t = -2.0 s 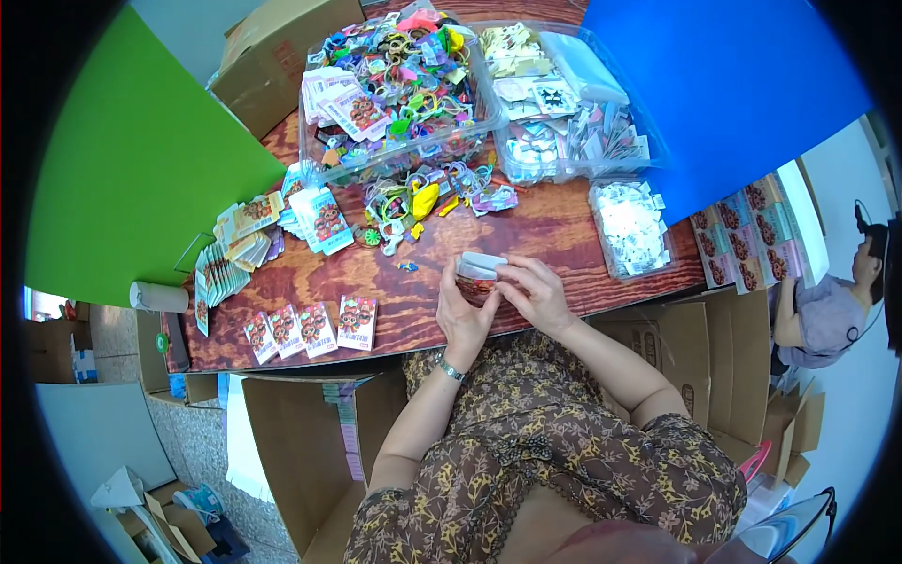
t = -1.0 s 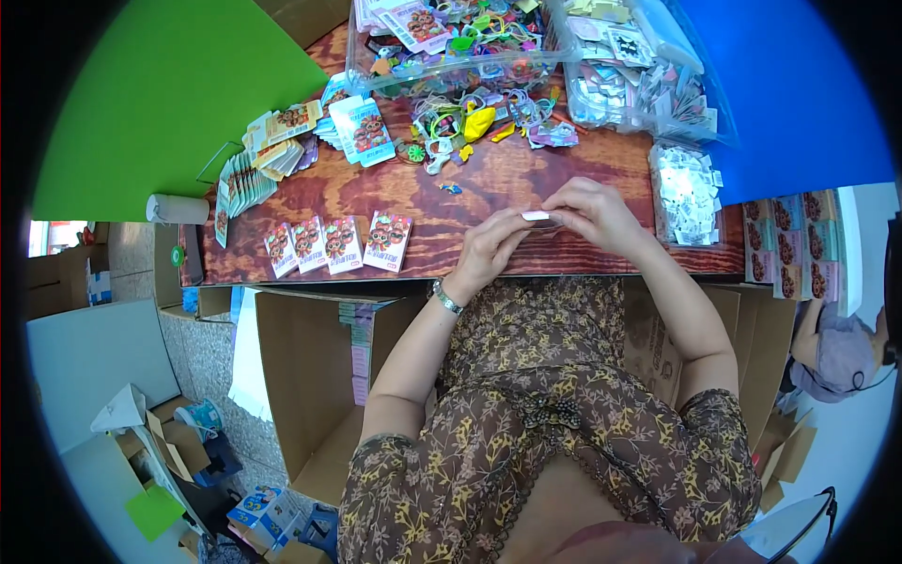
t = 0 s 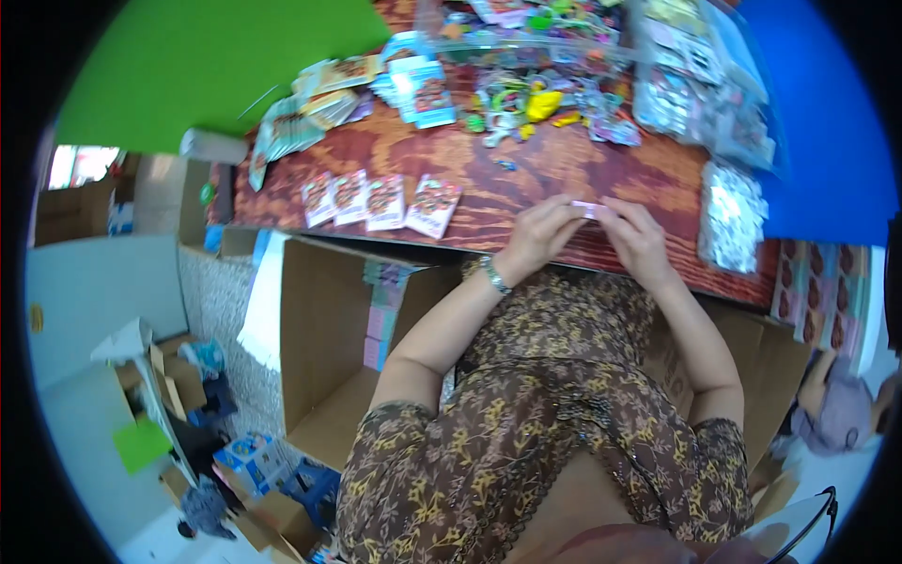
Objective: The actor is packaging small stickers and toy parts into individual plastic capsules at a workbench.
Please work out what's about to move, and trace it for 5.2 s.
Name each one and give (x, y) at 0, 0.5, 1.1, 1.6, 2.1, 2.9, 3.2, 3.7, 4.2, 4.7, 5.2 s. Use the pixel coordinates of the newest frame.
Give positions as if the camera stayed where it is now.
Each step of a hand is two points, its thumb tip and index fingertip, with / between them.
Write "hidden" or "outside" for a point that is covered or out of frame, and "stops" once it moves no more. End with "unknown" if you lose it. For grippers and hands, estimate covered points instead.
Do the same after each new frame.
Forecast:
small pink printed box: (586, 210) (453, 197) (456, 203) (400, 215) (354, 206) (297, 218) (304, 218) (280, 217) (290, 203) (298, 196) (291, 207)
small pink printed box: (433, 206) (433, 206) (447, 220) hidden hidden hidden hidden hidden hidden hidden hidden
small pink printed box: (385, 202) (386, 201) (392, 205) (411, 243) hidden hidden hidden hidden hidden hidden hidden
small pink printed box: (350, 197) (350, 197) (350, 197) (350, 197) (373, 228) hidden hidden hidden hidden hidden hidden
small pink printed box: (318, 199) (318, 199) (318, 199) (318, 199) (318, 199) (314, 219) (309, 218) (302, 218) (305, 204) (305, 204) (330, 186)
left hand: (582, 224)/(584, 208) (395, 214)/(379, 203) (472, 240)/(434, 217) (396, 231)/(375, 226) (346, 220)/(338, 222) (266, 226)/(283, 217) (270, 226)/(290, 212) (286, 218)/(262, 227) (293, 212)/(267, 213) (305, 204)/(272, 205) (347, 193)/(330, 183)
right hand: (607, 226)/(600, 209) (477, 184)/(472, 167) (450, 216)/(450, 168) (399, 233)/(385, 190) (354, 219)/(356, 185) (263, 201)/(282, 197) (281, 197)/(299, 180) (266, 204)/(276, 178) (283, 168)/(271, 134) (511, 18)/outside (526, 15)/outside

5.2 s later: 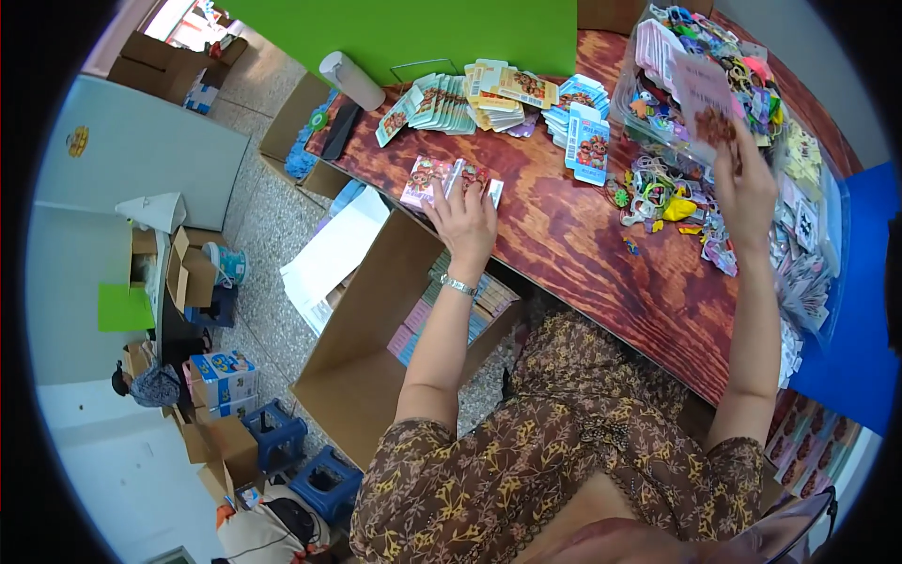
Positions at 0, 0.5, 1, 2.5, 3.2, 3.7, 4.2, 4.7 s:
small pink printed box: (424, 183) (430, 176) (437, 171) (399, 165) (419, 166) stops
small pink printed box: (483, 189) hidden hidden (464, 208) (464, 208) (469, 204) (479, 206) (479, 206)
pink printed folding carton: (708, 110) (491, 214) (505, 206) (491, 174) (495, 153) (479, 150) (524, 211) (625, 240)
left hand: (484, 198)/(473, 181) (435, 180)/(420, 182) (461, 196)/(428, 163) (402, 159)/(392, 161) (475, 242)/(437, 170) (462, 221)/(425, 168) (453, 175)/(443, 157) (637, 292)/(626, 223)
right hand: (718, 148)/(725, 116) (510, 217)/(502, 212) (519, 208)/(512, 198) (507, 178)/(503, 176) (510, 158)/(503, 155) (498, 141)/(490, 142) (548, 213)/(541, 213) (645, 262)/(647, 247)

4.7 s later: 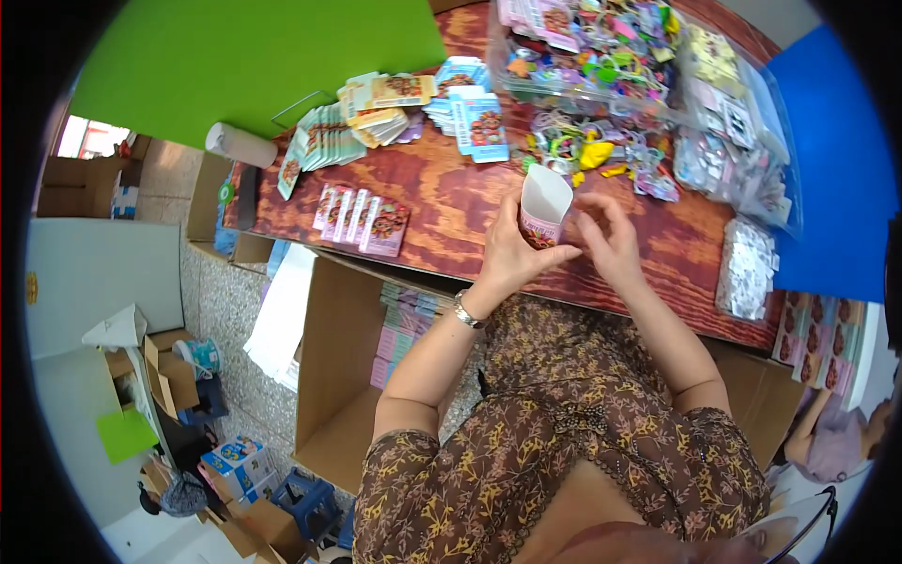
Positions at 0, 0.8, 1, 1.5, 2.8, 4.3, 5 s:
pink printed folding carton: (543, 209) (613, 253) (609, 258) (605, 254) (611, 254) (588, 254) (604, 265)
left hand: (574, 258)/(537, 190) (614, 274)/(604, 241) (613, 276)/(603, 239) (607, 273)/(597, 226) (613, 270)/(609, 225) (612, 274)/(578, 212) (602, 281)/(600, 231)
right hand: (573, 222)/(571, 206) (635, 240)/(630, 231) (624, 247)/(618, 241) (618, 262)/(615, 248) (631, 265)/(627, 246) (604, 248)/(600, 246) (742, 185)/(740, 170)

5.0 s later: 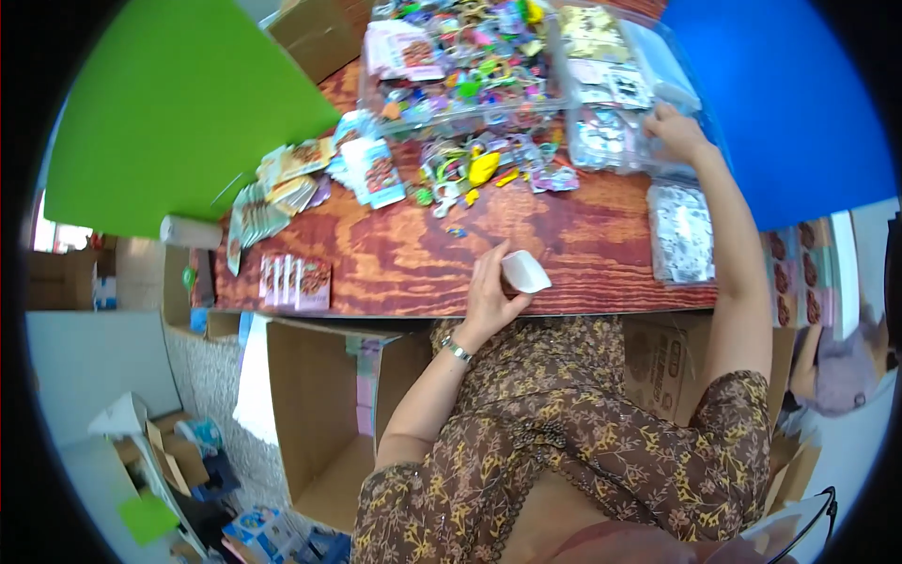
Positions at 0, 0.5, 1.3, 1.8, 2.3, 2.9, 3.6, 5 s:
pink printed folding carton: (521, 274) (521, 264) (508, 251) (517, 260) (506, 267) (504, 272) (469, 269) (540, 267)
flat grey and white packet: hidden (658, 133) (540, 240) (537, 251) (512, 263) (502, 269) (469, 266) (545, 262)
small purple wrapped toy: (554, 179) (554, 179) (554, 179) (554, 179) (554, 179) (548, 203) (479, 222) (545, 267)
left hand: (526, 290)/(506, 241) (528, 283)/(502, 239) (516, 268)/(486, 228) (516, 276)/(496, 233) (513, 285)/(485, 244) (506, 290)/(475, 249) (482, 286)/(438, 256) (550, 280)/(526, 239)
right hand: (659, 149)/(653, 134) (658, 137)/(652, 128) (561, 222)/(557, 213) (555, 232)/(550, 222) (531, 261)/(522, 250) (559, 202)/(556, 192) (482, 227)/(478, 217) (678, 232)/(693, 229)

